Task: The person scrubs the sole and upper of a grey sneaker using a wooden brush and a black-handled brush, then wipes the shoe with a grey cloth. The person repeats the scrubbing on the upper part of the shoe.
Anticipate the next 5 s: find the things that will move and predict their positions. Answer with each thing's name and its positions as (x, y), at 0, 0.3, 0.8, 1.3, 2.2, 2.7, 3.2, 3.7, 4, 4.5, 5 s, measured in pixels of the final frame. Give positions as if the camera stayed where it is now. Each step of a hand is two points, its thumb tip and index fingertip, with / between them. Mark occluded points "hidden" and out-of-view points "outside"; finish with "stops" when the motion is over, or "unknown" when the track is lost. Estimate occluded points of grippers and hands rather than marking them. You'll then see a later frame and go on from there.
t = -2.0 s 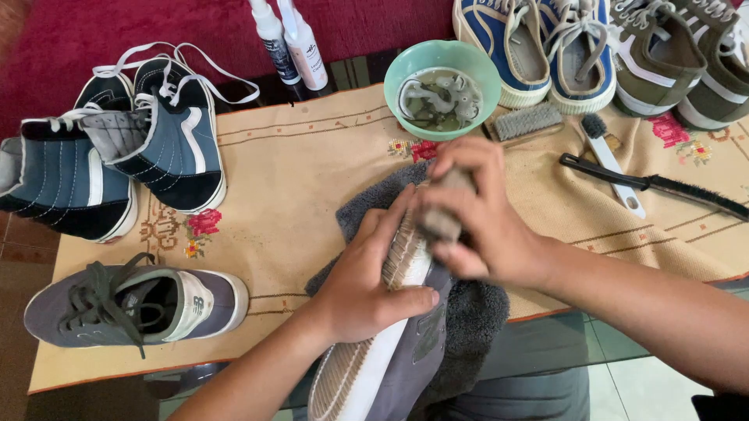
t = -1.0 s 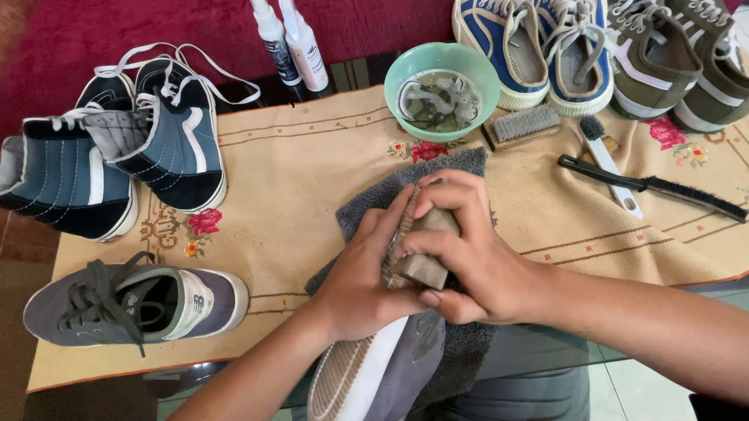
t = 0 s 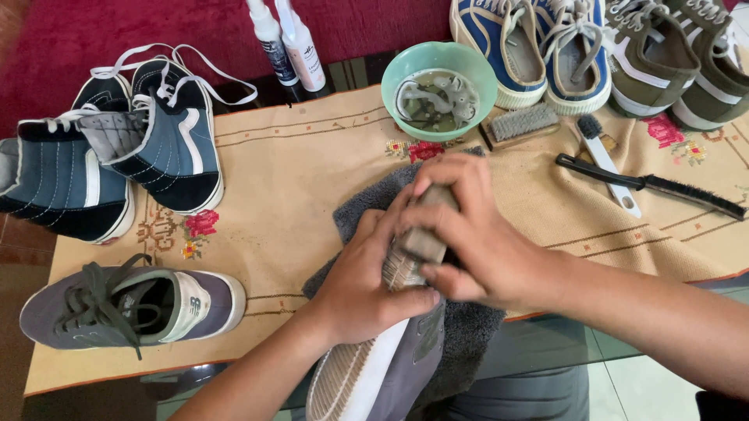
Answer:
wooden block brush with dark bristles: (429, 222) (443, 187) (426, 249) (437, 199) (419, 257) (444, 186) (432, 256) (450, 205) (455, 196) (447, 233) (448, 256)
left hand: (429, 299)/(413, 185) (434, 298)/(414, 177) (448, 303)/(421, 185) (445, 298)/(426, 207) (454, 302)/(460, 253) (445, 303)/(422, 184) (450, 307)/(417, 193) (437, 299)/(413, 191) (437, 298)/(409, 191) (436, 301)/(414, 189) (427, 298)/(404, 186)
right hand: (421, 262)/(406, 221) (435, 220)/(421, 175) (428, 294)/(398, 255) (431, 236)/(407, 199) (411, 303)/(388, 266) (434, 217)/(420, 183) (435, 297)/(413, 263) (440, 242)/(426, 198) (445, 230)/(434, 187) (448, 280)/(424, 235) (451, 302)/(424, 260)

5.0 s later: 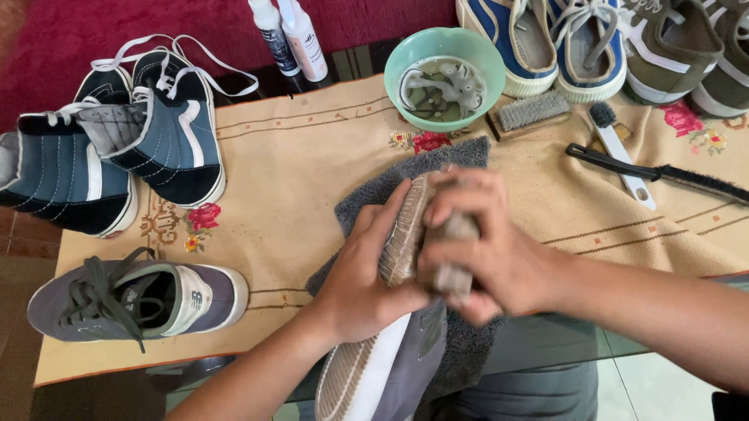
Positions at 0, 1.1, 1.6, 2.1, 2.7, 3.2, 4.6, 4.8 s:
wooden block brush with dark bristles: (451, 251) (499, 155) (536, 171) (526, 181) stops
long black-handled brush: (660, 173) (660, 173) (660, 173) (663, 183) (587, 110) (477, 169) (488, 155) (486, 162)
right hand: (454, 298)/(426, 255) (466, 175)/(449, 139) (505, 214)/(503, 159) (605, 189)/(614, 177) outside/(664, 13) (519, 111)/(516, 132) (516, 93)/(496, 142) (513, 104)/(509, 142)

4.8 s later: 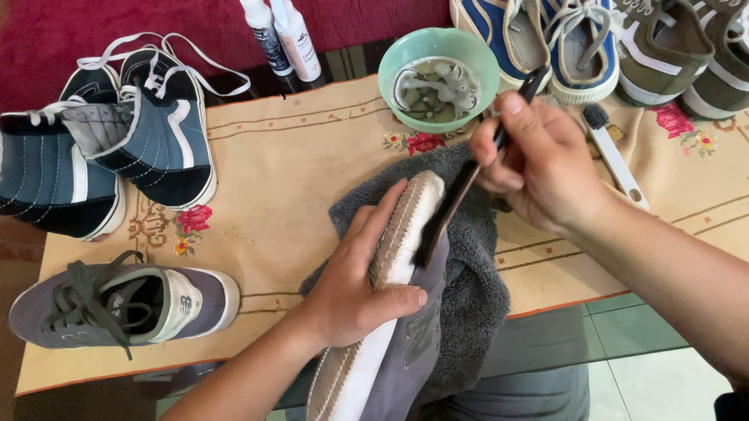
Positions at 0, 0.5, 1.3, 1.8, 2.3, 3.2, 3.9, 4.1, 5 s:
long black-handled brush: (480, 161) (488, 139) (490, 139) (459, 177) (481, 146) (445, 187) (460, 159) (476, 138) (486, 138)
right hand: (507, 102)/(503, 141) (519, 82)/(508, 121) (526, 73)/(518, 108) (492, 108)/(477, 157) (522, 78)/(512, 103) (485, 112)/(468, 173) (503, 88)/(479, 149) (516, 74)/(503, 117) (526, 65)/(498, 125)

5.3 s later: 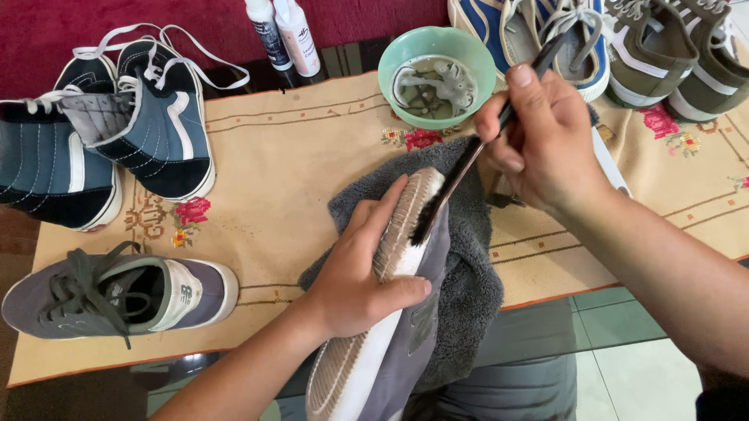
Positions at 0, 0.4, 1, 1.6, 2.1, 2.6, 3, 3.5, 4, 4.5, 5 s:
long black-handled brush: (483, 139) (491, 119) (465, 167) (498, 129) (465, 180) (488, 160) (503, 150) (500, 149) (475, 181) (506, 147) (485, 170)
right hand: (519, 69)/(486, 135) (521, 61)/(507, 96) (496, 106)/(490, 129) (536, 63)/(513, 116) (492, 114)/(485, 152) (527, 97)/(492, 161) (547, 90)/(537, 112) (541, 84)/(514, 135) (509, 120)/(501, 141) (549, 79)/(524, 131) (516, 110)/(513, 140)

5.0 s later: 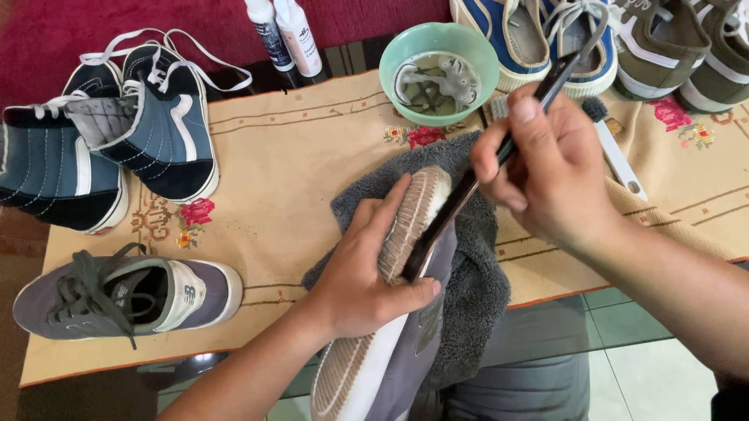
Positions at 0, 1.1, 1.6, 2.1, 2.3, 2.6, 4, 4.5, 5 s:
long black-handled brush: (488, 165) (504, 122) (516, 110) (479, 168) (503, 130) (486, 150) (488, 155) (471, 183) (485, 152)
left hand: (433, 286)/(402, 175) (430, 286)/(404, 175) (428, 284)/(405, 174) (422, 301)/(431, 183) (420, 303)/(435, 188) (426, 309)/(439, 187) (433, 312)/(441, 191) stops
right hand: (519, 103)/(516, 134) (546, 54)/(516, 108) (561, 44)/(520, 102) (504, 92)/(486, 158) (521, 64)/(509, 109) (507, 73)/(491, 138) (510, 80)/(487, 153) (485, 104)/(478, 171) (506, 72)/(488, 147)

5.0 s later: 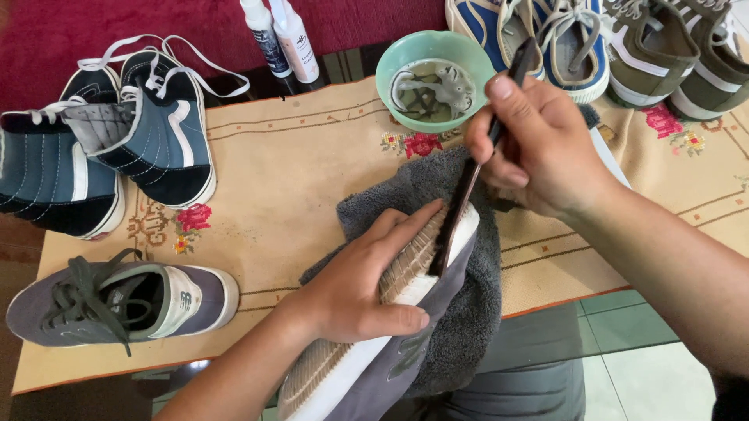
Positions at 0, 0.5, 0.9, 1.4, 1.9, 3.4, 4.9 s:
long black-handled brush: (479, 158) (471, 184) (463, 209) (499, 137) (464, 200) (480, 186) (480, 172)
right hand: (499, 80)/(482, 153) (481, 115)/(472, 183) (464, 144)/(468, 165) (523, 68)/(500, 125) (473, 133)/(463, 199) (502, 116)/(479, 187) (506, 102)/(480, 167)

